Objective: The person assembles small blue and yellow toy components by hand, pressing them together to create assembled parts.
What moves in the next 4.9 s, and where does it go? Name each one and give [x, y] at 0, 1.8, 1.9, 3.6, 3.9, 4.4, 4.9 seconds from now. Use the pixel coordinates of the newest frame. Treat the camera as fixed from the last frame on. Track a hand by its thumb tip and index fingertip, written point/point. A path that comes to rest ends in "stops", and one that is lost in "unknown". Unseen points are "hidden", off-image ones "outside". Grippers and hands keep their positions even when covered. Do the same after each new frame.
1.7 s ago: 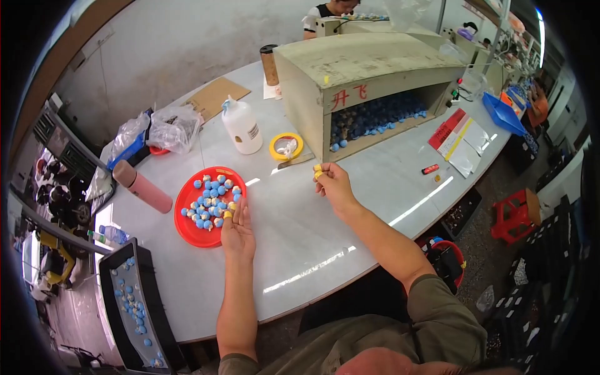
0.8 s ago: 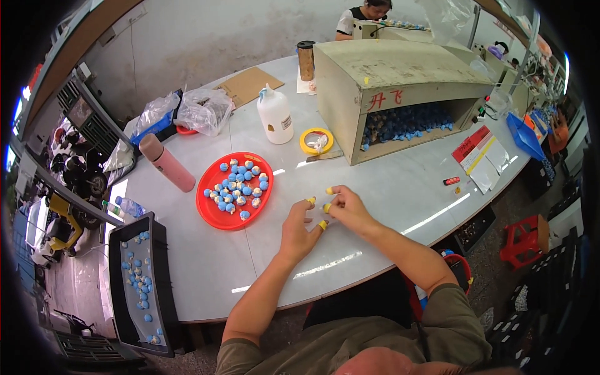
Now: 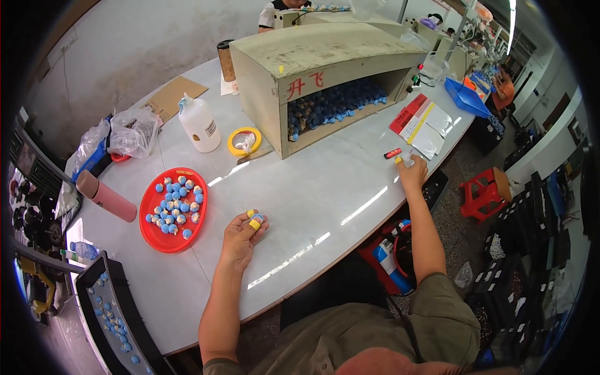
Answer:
small translucent glue bottle: [408, 160] [282, 220] [282, 220] [286, 219] [293, 212] [391, 162] [409, 165]
left hand: [257, 217]/[257, 212] [271, 224]/[271, 219] [270, 224]/[271, 219] unknown
right hand: [404, 160]/[419, 156] [282, 222]/[281, 214] [282, 223]/[281, 214] [282, 221]/[282, 213] [286, 218]/[286, 207] [383, 162]/[387, 156] [401, 159]/[409, 155]

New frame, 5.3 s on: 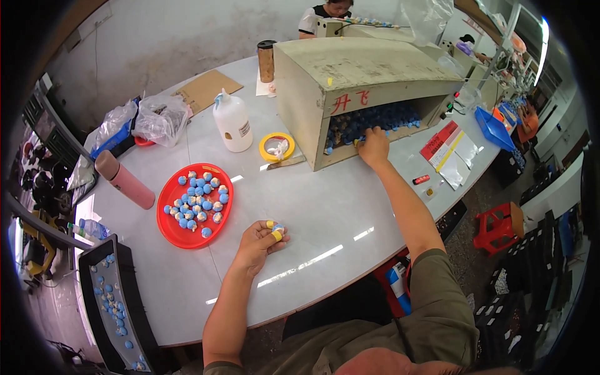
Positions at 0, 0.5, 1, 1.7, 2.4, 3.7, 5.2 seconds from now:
small blue toy cap piece: hidden [316, 188] [280, 219] [285, 220] [288, 221] [283, 223] [284, 229]
left hand: [281, 231]/[277, 226] [282, 224]/[278, 217] [276, 220]/[273, 216] [277, 224]/[280, 216] [283, 223]/[285, 217] [275, 219]/[281, 223] unknown
right hand: [364, 142]/[365, 131] [324, 189]/[322, 179] [289, 222]/[281, 213] [293, 221]/[286, 212] [298, 222]/[287, 213] [286, 218]/[291, 225] [285, 220]/[294, 227]

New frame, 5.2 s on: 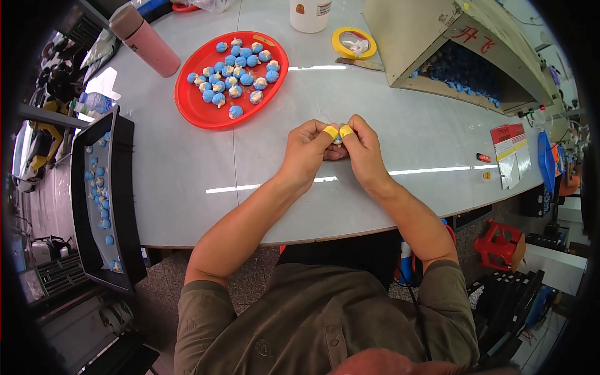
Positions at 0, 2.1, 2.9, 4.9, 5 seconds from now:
right hand: [343, 127]/[350, 139] [346, 138]/[342, 133] [344, 134]/[342, 129] [348, 137]/[351, 132] [348, 137]/[351, 133]

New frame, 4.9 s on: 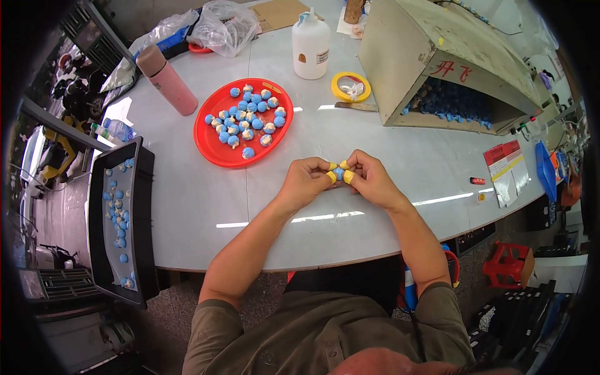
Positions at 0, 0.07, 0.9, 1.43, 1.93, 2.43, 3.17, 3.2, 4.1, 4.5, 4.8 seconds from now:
blue and cream toy head: [338, 174] [338, 175] [338, 173] [348, 169] [350, 166] [337, 163] [336, 168] [336, 168] hidden hidden hidden
small blue toy cap piece: [339, 173] [339, 174] [338, 172] [348, 169] [350, 166] [338, 163] [337, 167] [337, 167] hidden hidden hidden
left hand: [336, 174]/[336, 170] [336, 174]/[336, 170] [333, 172]/[333, 168] [341, 173]/[341, 168] [343, 170]/[340, 167] [335, 169]/[333, 163] [330, 163]/[333, 161] [330, 162]/[333, 161] [265, 133]/[282, 126] [317, 137]/[328, 137] [329, 146]/[330, 146]
right hand: [347, 175]/[349, 170] [347, 175]/[350, 171] [345, 172]/[348, 167] [349, 165]/[356, 165] [350, 162]/[357, 162] [341, 164]/[344, 163] [345, 165]/[344, 165] [346, 165]/[344, 165] [348, 158]/[347, 159] [365, 143]/[362, 143] [380, 134]/[376, 132]

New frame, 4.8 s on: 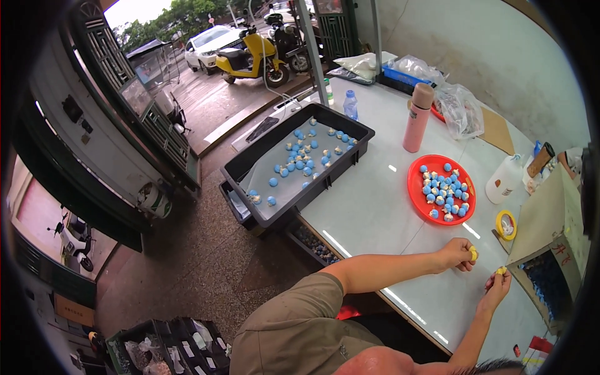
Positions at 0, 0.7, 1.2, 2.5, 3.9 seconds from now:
small translucent glue bottle: [513, 360] [513, 360] [513, 360] [512, 352] [478, 289]
blue and cream toy head: hidden hidden hidden [463, 263] [461, 279]
left hand: [476, 252]/[475, 253] [466, 242]/[467, 249] [463, 245]/[465, 249] [463, 260]/[465, 260] [463, 278]/[463, 277]
right hand: [501, 269]/[500, 267] [528, 292]/[535, 287] [522, 273]/[526, 272] [511, 345]/[512, 350] [473, 286]/[479, 281]

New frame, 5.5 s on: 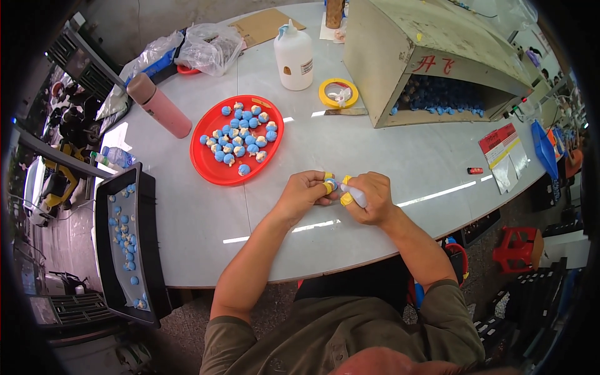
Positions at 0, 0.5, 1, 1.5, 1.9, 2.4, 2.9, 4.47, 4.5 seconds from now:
small translucent glue bottle: hidden [359, 193] [425, 167] [485, 186] [478, 185] stops
blue and cream toy head: [331, 185] [332, 184] [328, 176] [328, 176] [326, 177] [328, 166] [326, 168] [332, 170] [333, 170]
small blue toy cap piece: hidden hidden hidden hidden hidden [399, 128] [330, 164] [334, 167] [334, 167]
left hand: [330, 183]/[333, 177] [330, 184]/[333, 178] [324, 177]/[328, 170] [329, 178]/[328, 170] [327, 180]/[326, 172] [329, 168]/[326, 161] [327, 169]/[324, 164] [324, 172]/[329, 163] [324, 172]/[330, 163]

